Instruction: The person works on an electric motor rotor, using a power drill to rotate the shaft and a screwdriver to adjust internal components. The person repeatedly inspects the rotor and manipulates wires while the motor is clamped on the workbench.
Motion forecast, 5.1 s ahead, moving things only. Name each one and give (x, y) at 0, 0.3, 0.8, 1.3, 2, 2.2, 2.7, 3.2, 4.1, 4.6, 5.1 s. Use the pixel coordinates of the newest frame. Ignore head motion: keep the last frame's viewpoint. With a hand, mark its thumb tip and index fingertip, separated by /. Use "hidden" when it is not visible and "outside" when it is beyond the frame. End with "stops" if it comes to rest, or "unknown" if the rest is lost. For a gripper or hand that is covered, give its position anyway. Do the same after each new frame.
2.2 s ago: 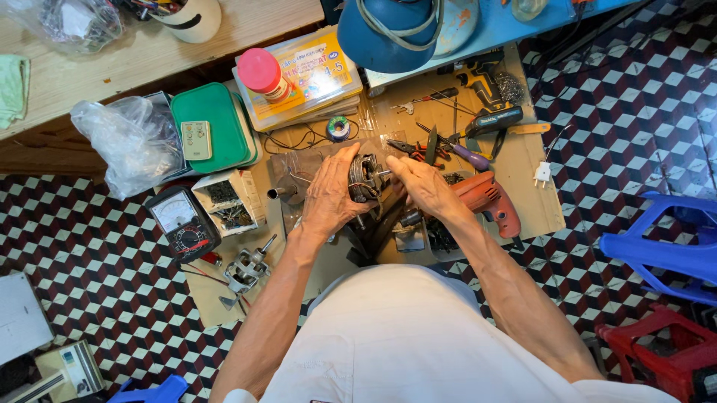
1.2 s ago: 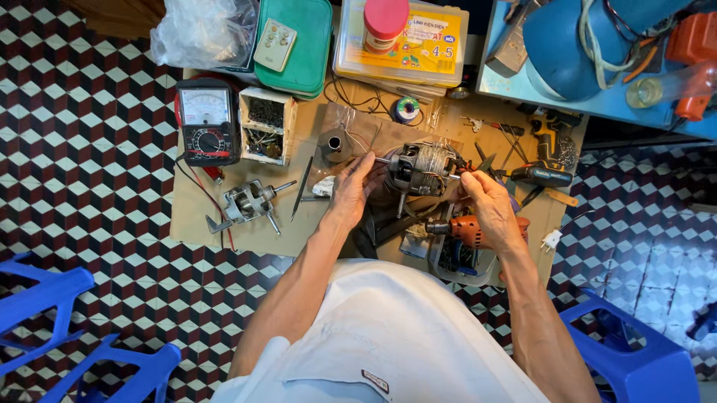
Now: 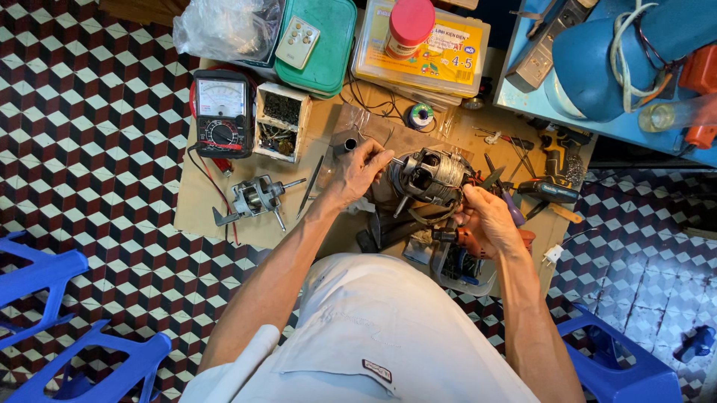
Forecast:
electric motor with wire windings and long shaft: (432, 176) (433, 178) (435, 180) (441, 175) (445, 178) stops
left hand: (390, 153)/(385, 163) (386, 159)/(389, 160) (393, 151)/(380, 173) (393, 151)/(385, 168) (404, 150)/(388, 176) (404, 146)/(386, 179) (405, 152)/(386, 182) (406, 161)/(399, 174) (405, 154)/(395, 172) (405, 150)/(391, 176) (408, 157)/(397, 167)
right hand: (469, 187)/(463, 196) (469, 191)/(463, 192) (476, 182)/(474, 207) (484, 180)/(476, 197) (487, 175)/(480, 199) (494, 181)/(477, 201) (492, 178)/(487, 207) (487, 185)/(478, 192) (492, 185)/(485, 201) (488, 179)/(489, 205) (492, 183)/(482, 198)

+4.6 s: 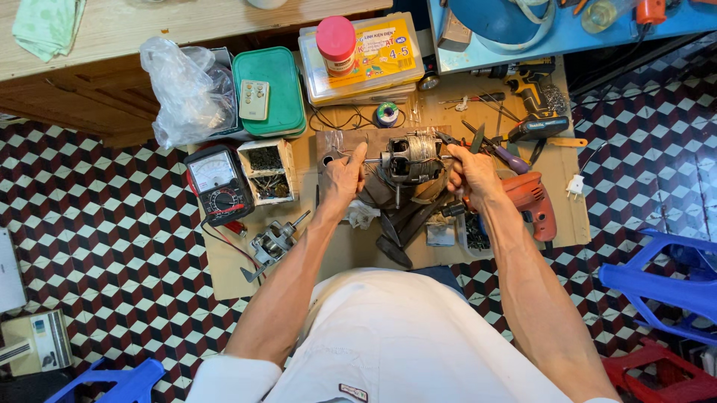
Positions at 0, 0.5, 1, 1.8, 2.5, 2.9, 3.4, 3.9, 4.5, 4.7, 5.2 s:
electric motor with wire windings and long shaft: (412, 159) (415, 159) (414, 160) (416, 161) (417, 158) (421, 159) (435, 162) (430, 162) (447, 167) (446, 168) (442, 161)
left hand: (364, 146)/(363, 174) (367, 152)/(364, 164) (365, 144)/(364, 174) (368, 147)/(364, 167) (369, 149)/(366, 157) (374, 151)/(365, 173) (392, 161)/(382, 164) (390, 150)/(384, 169) (413, 173)/(406, 165) (413, 174)/(404, 167) (406, 171)/(398, 173)
right hand: (452, 145)/(462, 168) (457, 147)/(454, 164) (451, 143)/(462, 166) (450, 143)/(457, 168) (454, 154)/(446, 164) (462, 149)/(453, 167) (493, 215)/(481, 219) (478, 235)/(467, 240) (472, 227)/(461, 230) (463, 221)/(455, 224) (425, 184)/(468, 134)

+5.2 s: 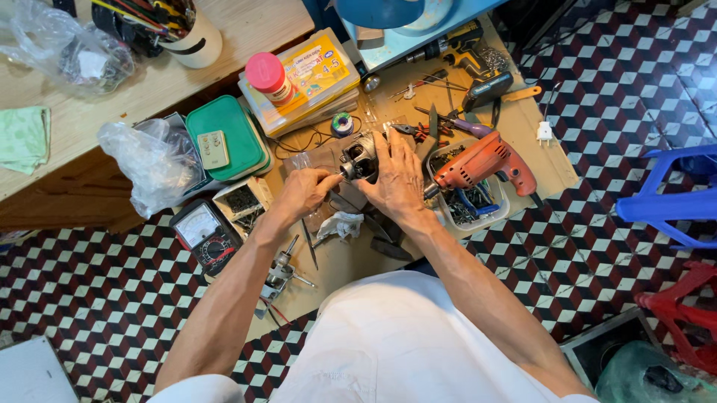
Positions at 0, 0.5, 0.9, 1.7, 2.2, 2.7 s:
electric motor with wire windings and long shaft: (366, 158) (365, 156) (371, 165) (359, 157) (297, 215) (270, 286)
left hand: (337, 177)/(334, 181) (340, 178)/(339, 177) (337, 199)/(339, 186) (330, 173)/(341, 190) (281, 269)/(307, 269) (259, 306)/(220, 294)
right hand: (357, 184)/(375, 127) (361, 183)/(377, 129) (363, 192)/(383, 140) (351, 184)/(370, 131) (317, 245)/(303, 177) (288, 305)/(254, 273)

